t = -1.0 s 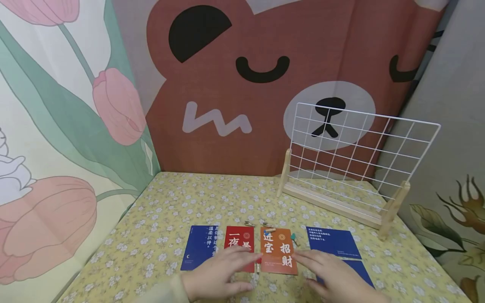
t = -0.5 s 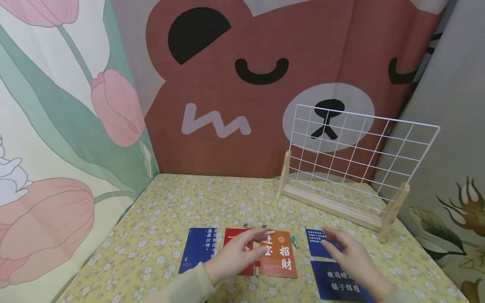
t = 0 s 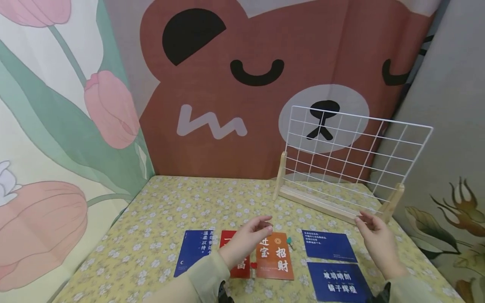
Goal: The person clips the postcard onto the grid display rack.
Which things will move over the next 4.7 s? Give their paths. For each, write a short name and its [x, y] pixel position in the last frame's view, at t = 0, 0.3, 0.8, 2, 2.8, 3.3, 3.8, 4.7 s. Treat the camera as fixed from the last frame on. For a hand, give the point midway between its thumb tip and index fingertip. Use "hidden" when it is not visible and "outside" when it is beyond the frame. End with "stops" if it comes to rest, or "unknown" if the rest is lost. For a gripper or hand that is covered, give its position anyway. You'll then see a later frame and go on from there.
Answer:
white wire grid rack with wooden base: [344, 169] [344, 169] [344, 169] [344, 169] [314, 166] [289, 165] [270, 165] [261, 166]
left hand: [274, 221] [280, 214] [280, 210] [275, 200] [253, 194] [234, 186] [219, 184] unknown
right hand: [361, 214] [384, 206] [406, 193] [397, 193] [368, 185] [342, 180] [321, 176] [313, 179]

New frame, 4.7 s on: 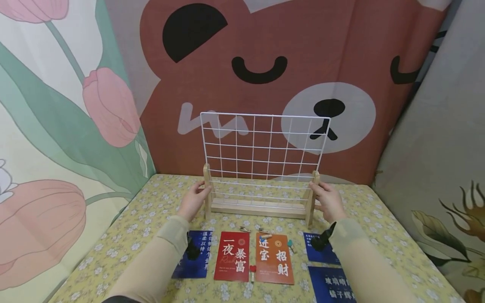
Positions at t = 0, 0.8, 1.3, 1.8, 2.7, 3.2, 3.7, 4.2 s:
right hand: [316, 181] [316, 180] [320, 184] [324, 186] [327, 190] [328, 202] [327, 212] [325, 220]

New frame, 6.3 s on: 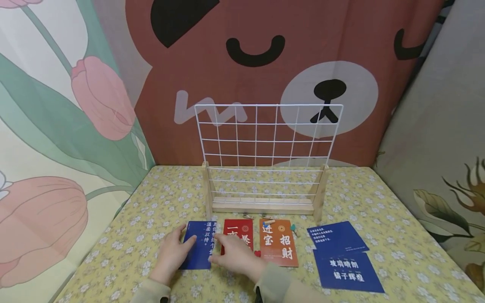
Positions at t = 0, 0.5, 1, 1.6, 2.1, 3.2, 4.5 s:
blue postcard with vertical text and crescent moon: [198, 244] [199, 244] [199, 243] [199, 245] [198, 246] [199, 233] [225, 183]
wooden clip with red heart: [258, 254] [258, 254] [258, 254] [258, 254] hidden [258, 255] [263, 176]
left hand: [191, 230] [191, 229] [192, 228] [188, 227] [188, 228] [186, 215] [213, 172]
right hand: [211, 248] [211, 251] [212, 246] [216, 243] [240, 241] [258, 257] [264, 173]

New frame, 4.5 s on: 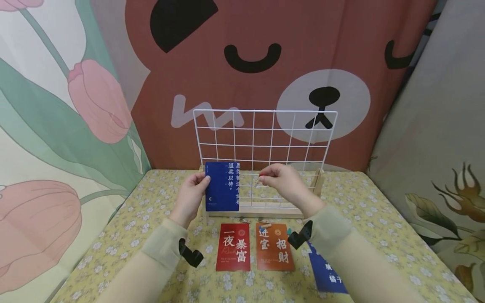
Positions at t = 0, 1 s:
blue postcard with vertical text and crescent moon: [222, 186] [217, 154]
wooden clip with red heart: [260, 179] [237, 136]
left hand: [210, 176] [205, 146]
right hand: [261, 177] [242, 134]

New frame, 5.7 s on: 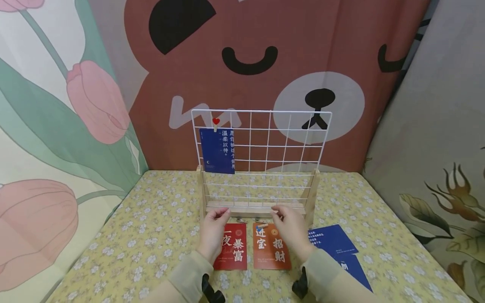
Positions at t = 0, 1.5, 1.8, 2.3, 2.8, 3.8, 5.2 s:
wooden clip with blue decoration: [260, 229] [260, 229] [260, 229] [260, 229] [260, 229] [260, 228] [265, 221]
left hand: [230, 209] [227, 230] [224, 228] [219, 227] [221, 225] [222, 230] [222, 229]
right hand: [273, 210] [250, 234] [250, 234] [249, 235] [261, 227] [262, 229] [267, 220]

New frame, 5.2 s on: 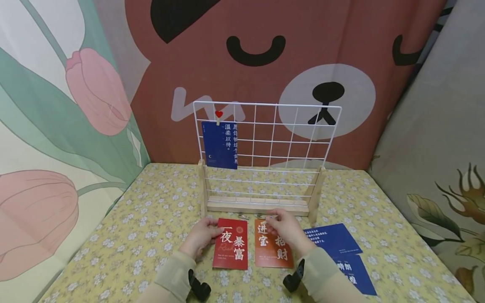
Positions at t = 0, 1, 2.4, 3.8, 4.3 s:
red postcard with white characters: [231, 243] [231, 233] [244, 199] [254, 159] [258, 152]
wooden clip with blue decoration: [268, 218] [272, 208] [270, 174] [272, 132] [269, 121]
left hand: [223, 225] [222, 213] [232, 181] [243, 143] [247, 136]
right hand: [269, 217] [274, 203] [275, 170] [277, 129] [275, 115]

